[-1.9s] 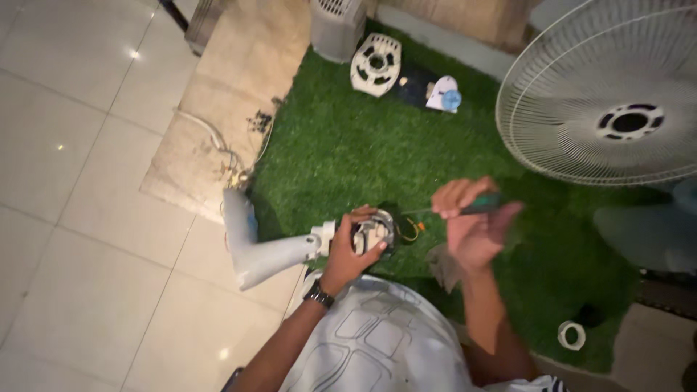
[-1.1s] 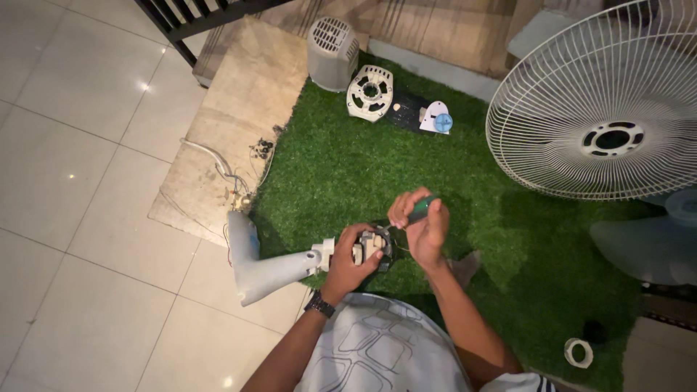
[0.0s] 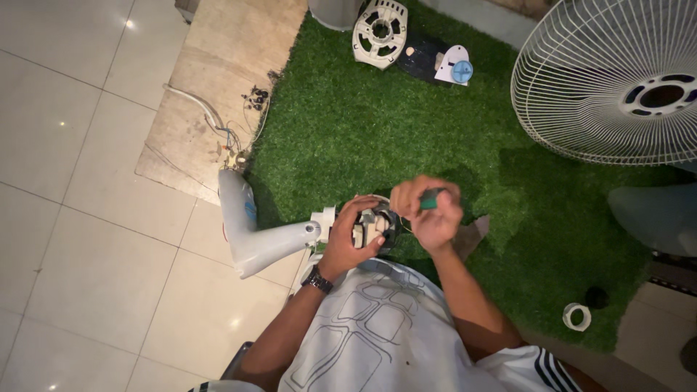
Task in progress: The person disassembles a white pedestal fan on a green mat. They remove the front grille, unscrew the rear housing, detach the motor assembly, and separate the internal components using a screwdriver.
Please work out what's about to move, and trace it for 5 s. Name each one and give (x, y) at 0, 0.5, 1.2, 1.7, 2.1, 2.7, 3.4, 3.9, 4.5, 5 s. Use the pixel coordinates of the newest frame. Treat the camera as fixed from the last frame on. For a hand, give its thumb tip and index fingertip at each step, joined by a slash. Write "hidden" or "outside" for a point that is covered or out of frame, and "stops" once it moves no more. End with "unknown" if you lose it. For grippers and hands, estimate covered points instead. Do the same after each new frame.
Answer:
green-handled screwdriver: (420, 201) (379, 182) (374, 157) (382, 163) (359, 221) hidden hidden (371, 189) (380, 180) (385, 188)
fan motor assembly with white neck: (368, 229) (366, 219) (366, 199) (365, 205) (354, 233) (358, 229) (360, 229) (365, 215) (362, 218) (366, 224)
left hand: (381, 238)/(375, 205) (381, 228)/(370, 196) (381, 198)/(373, 179) (381, 209)/(371, 182) (374, 240)/(366, 205) (374, 237)/(363, 203) (375, 233)/(366, 203) (377, 222)/(369, 194) (375, 218)/(367, 196) (381, 223)/(372, 201)
right hand: (446, 195)/(416, 211) (375, 179)/(367, 186) (368, 111)/(379, 139) (370, 149)/(374, 155) (345, 223)/(358, 205) (358, 225)/(357, 211) (385, 224)/(345, 219) (364, 187)/(393, 176) (386, 183)/(413, 170) (392, 193)/(412, 180)

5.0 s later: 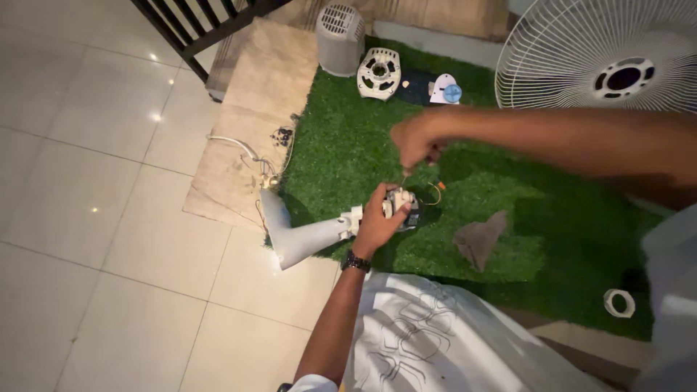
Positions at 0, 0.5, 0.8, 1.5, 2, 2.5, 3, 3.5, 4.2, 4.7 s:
green-handled screwdriver: (407, 171) (410, 170) (410, 171) (411, 173) (412, 174) (417, 182) (412, 224) (404, 225) (395, 228) (401, 231)
fan motor assembly with white neck: (395, 209) (396, 207) (399, 208) (383, 199) (389, 180) (387, 161) (389, 170) (386, 177) stops
left hand: (408, 205)/(397, 188) (408, 206)/(396, 187) (411, 207)/(399, 185) (393, 207)/(387, 174) (395, 196)/(388, 164) (403, 188)/(380, 136) (389, 207)/(390, 146) (410, 156)/(407, 160) stops
right hand: (414, 173)/(429, 161) (421, 166)/(433, 159) (419, 170)/(424, 162) (393, 186)/(401, 175) (412, 188)/(410, 170) (415, 187)/(421, 190) (415, 233)/(413, 238) (411, 225)/(395, 230) (399, 230)/(388, 231) (413, 233)/(398, 232)

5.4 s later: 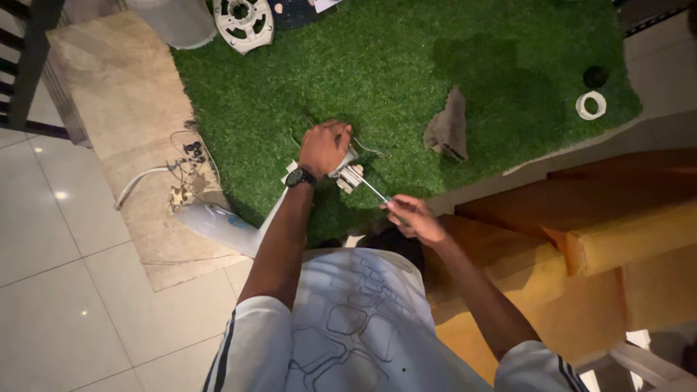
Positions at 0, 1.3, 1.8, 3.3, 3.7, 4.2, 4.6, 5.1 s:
left hand: (349, 127)/(347, 129) (348, 122)/(345, 125) (348, 130)/(349, 128) (343, 125)/(343, 123) (345, 127)/(344, 124) (351, 126)/(351, 111) (344, 161)/(348, 158) (343, 176)/(344, 168)
right hand: (390, 204)/(384, 206) (387, 206)/(390, 194) (391, 201)/(392, 193) (386, 209)/(393, 203) (389, 204)/(397, 195) (390, 204)/(393, 193) (390, 205)/(396, 188) (398, 212)/(402, 199)

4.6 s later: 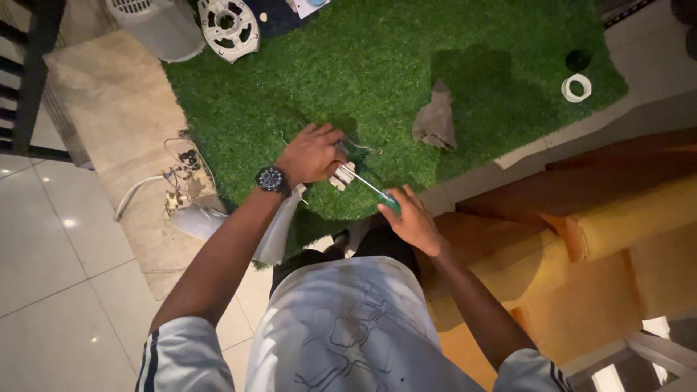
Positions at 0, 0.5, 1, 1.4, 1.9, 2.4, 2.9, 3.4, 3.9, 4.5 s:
green-handled screwdriver: (379, 193) (385, 198) (368, 200) (400, 194) (414, 194) (407, 192) (384, 174) (293, 133) (256, 111) (243, 106)
fan motor assembly with white neck: (331, 164) (319, 168) (319, 168) (319, 168) (328, 153) (327, 145) (281, 118) (267, 108) stops
left hand: (335, 166)/(339, 163) (333, 179)/(334, 172) (191, 172)/(193, 167) (201, 156)/(189, 142) (350, 183)/(334, 132) (346, 172)/(329, 121) (275, 112)/(269, 84) (244, 96)/(255, 84) stops
right hand: (382, 206)/(388, 190) (390, 213)/(393, 200) (370, 209)/(371, 195) (402, 209)/(402, 203) (415, 210)/(414, 205) (408, 206)/(412, 196) (392, 192)/(392, 173) (305, 145)/(317, 129) (251, 127)/(259, 97) (236, 125)/(248, 94)

